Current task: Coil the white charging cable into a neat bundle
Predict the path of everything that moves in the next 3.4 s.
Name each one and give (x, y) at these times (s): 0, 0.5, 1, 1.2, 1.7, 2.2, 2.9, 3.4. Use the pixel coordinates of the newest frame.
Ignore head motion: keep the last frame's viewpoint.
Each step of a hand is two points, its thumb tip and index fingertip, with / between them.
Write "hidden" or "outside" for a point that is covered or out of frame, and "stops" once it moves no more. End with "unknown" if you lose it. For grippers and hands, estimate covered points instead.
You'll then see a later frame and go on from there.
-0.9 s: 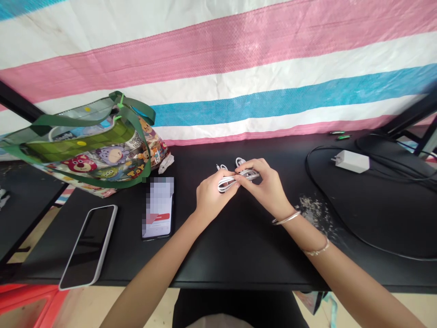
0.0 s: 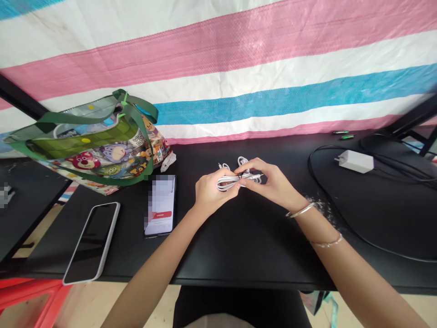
white charging cable bundle: (238, 180) (238, 181) (238, 180) (239, 181) (239, 177) (236, 177) (239, 171) (238, 179)
left hand: (236, 184)/(235, 182) (235, 184)/(234, 183) (235, 183)/(235, 184) (235, 182)/(235, 183) (237, 180)/(237, 179) (228, 171)/(234, 170) (228, 169)/(232, 167) (235, 183)/(238, 179)
right hand: (236, 180)/(234, 176) (237, 180)/(236, 178) (235, 179)/(239, 179) (236, 179)/(241, 180) (236, 175)/(236, 172) (242, 165)/(242, 176) (248, 159)/(250, 170) (238, 167)/(243, 174)

